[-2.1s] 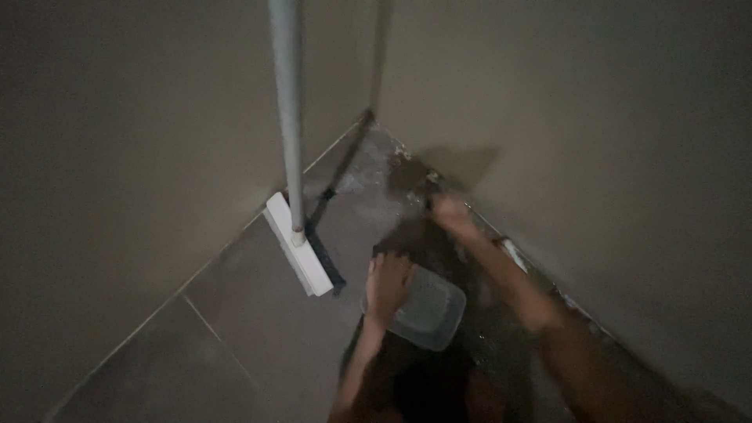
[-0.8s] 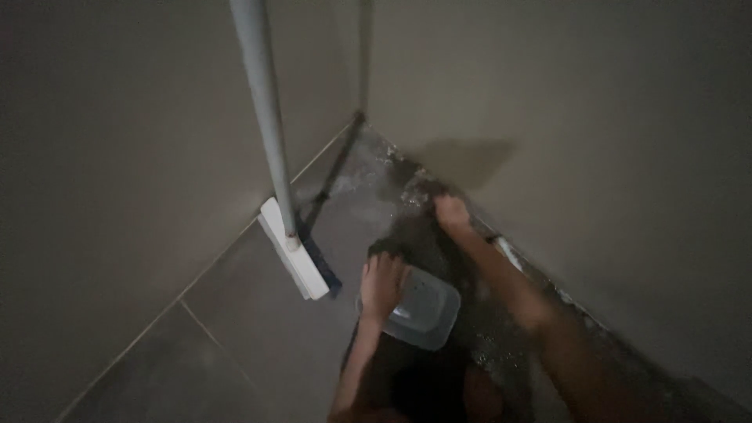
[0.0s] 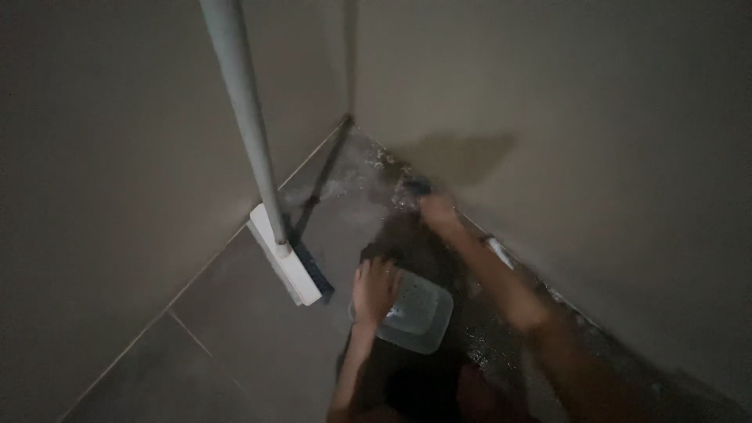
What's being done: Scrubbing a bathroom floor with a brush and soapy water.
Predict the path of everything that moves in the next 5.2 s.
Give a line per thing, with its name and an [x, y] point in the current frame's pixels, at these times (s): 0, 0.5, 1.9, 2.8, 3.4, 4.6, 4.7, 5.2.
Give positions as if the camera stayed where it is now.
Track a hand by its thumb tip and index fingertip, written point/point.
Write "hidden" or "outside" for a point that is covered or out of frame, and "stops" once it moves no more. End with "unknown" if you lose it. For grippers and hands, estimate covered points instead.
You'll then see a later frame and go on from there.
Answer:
small purple brush: [416, 190] [418, 198] [414, 195] [446, 213] [431, 193] [432, 203] [430, 195] [425, 223]
right hand: [428, 211]/[430, 209] [427, 200]/[433, 203] [425, 210]/[428, 221] [444, 222]/[444, 210] [433, 211]/[435, 211] [439, 204]/[441, 201] [425, 190]/[428, 187] [423, 224]/[428, 223]

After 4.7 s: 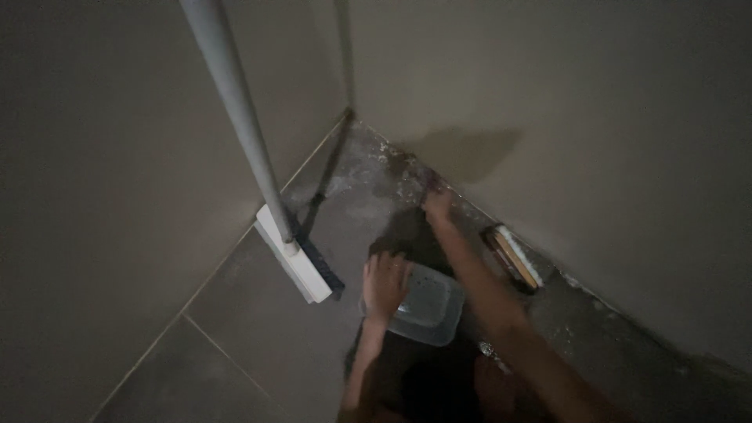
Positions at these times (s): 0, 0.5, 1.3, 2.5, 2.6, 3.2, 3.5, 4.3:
clear plastic tub: [416, 302] [409, 298] [408, 289] [395, 288] stops
small purple brush: [432, 184] [429, 214] stops
wooden scrub brush: [513, 257] [513, 257] [481, 224] [440, 193] [431, 187] [432, 189] [377, 151] [382, 152]
left hand: [409, 264]/[400, 256] [400, 261]/[394, 251] [396, 255]/[392, 245] [379, 258]/[378, 243] stops
right hand: [427, 179]/[431, 177] [427, 214]/[431, 213] [479, 242]/[468, 212] [441, 206]/[428, 186] [432, 200]/[420, 179] [441, 211]/[425, 190] [389, 174]/[375, 150] [385, 176]/[376, 152]

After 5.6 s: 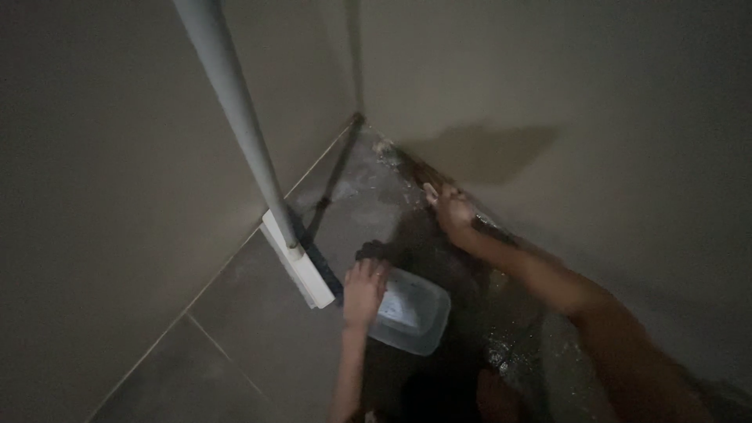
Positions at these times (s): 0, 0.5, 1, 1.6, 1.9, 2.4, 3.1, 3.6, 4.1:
clear plastic tub: [402, 309] [399, 307] [400, 309] [395, 314] [393, 316] [392, 316] [388, 322] [383, 318] [384, 317]
wooden scrub brush: [437, 188] [415, 168] [397, 155] [467, 222] [409, 174] [421, 188] [414, 227] [430, 229] [431, 212]
right hand: [437, 198]/[446, 182] [436, 194]/[422, 173] [434, 191]/[427, 168] [473, 240]/[466, 214] [411, 196]/[410, 175] [427, 212]/[426, 185] [427, 238]/[417, 213] [435, 252]/[430, 219] [431, 239]/[427, 209]

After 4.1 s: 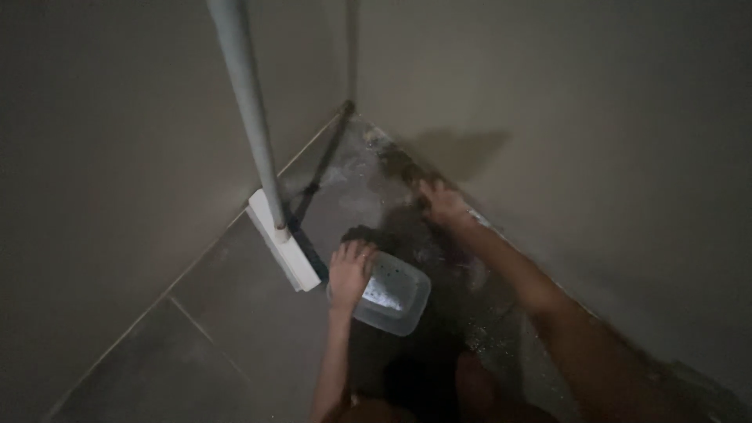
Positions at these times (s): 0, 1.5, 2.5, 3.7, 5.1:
wooden scrub brush: [425, 190] [424, 220] [438, 199] [467, 228] [399, 157]
left hand: [374, 258]/[372, 247] [371, 255]/[369, 244] [372, 261]/[371, 248] [373, 262]/[370, 252] [360, 255]/[353, 247]
right hand: [424, 217]/[421, 187] [424, 241]/[418, 209] [425, 220]/[437, 190] [457, 248]/[464, 213] [407, 179]/[409, 159]

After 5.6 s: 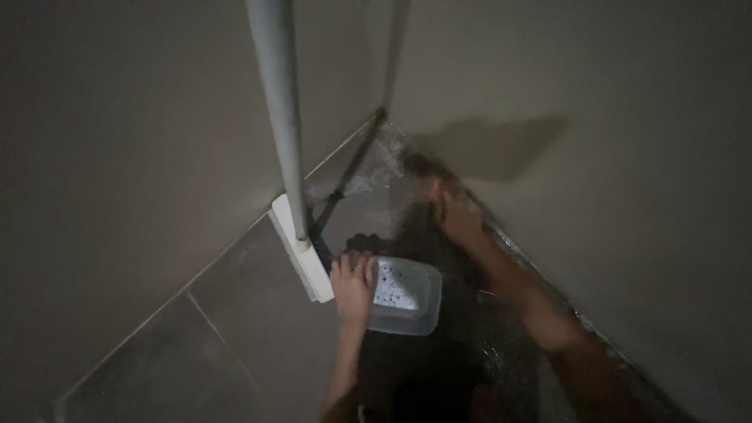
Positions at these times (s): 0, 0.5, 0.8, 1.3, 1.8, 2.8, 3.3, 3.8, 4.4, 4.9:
wooden scrub brush: [443, 196] [375, 182] [415, 161] [409, 161] [392, 125] [403, 155] [391, 196] [461, 206] [399, 208] [410, 243]
right hand: [432, 212]/[436, 191] [383, 194]/[382, 174] [410, 182]/[413, 163] [407, 178]/[405, 161] [388, 140]/[395, 119] [396, 177]/[399, 159] [393, 214]/[389, 197] [453, 219]/[457, 200] [409, 213]/[402, 195] [423, 233]/[415, 216]

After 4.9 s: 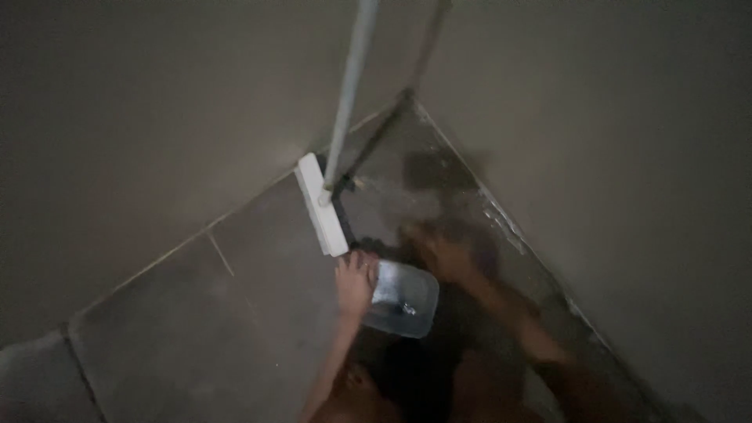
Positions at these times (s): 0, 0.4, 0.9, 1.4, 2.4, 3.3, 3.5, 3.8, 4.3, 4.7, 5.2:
clear plastic tub: [395, 297] [396, 302] [389, 311] [382, 317] outside outside outside outside outside outside outside
wooden scrub brush: [423, 240] [431, 232] [423, 258] [371, 318] outside outside outside outside outside outside outside
left hand: [375, 263]/[372, 255] [372, 272]/[370, 266] [348, 296]/[342, 287] [343, 341]/[335, 332] outside outside outside outside outside outside outside
right hand: [438, 232]/[432, 214] [431, 244]/[427, 223] [425, 268]/[427, 237] [379, 327]/[371, 310] outside outside outside outside outside outside outside

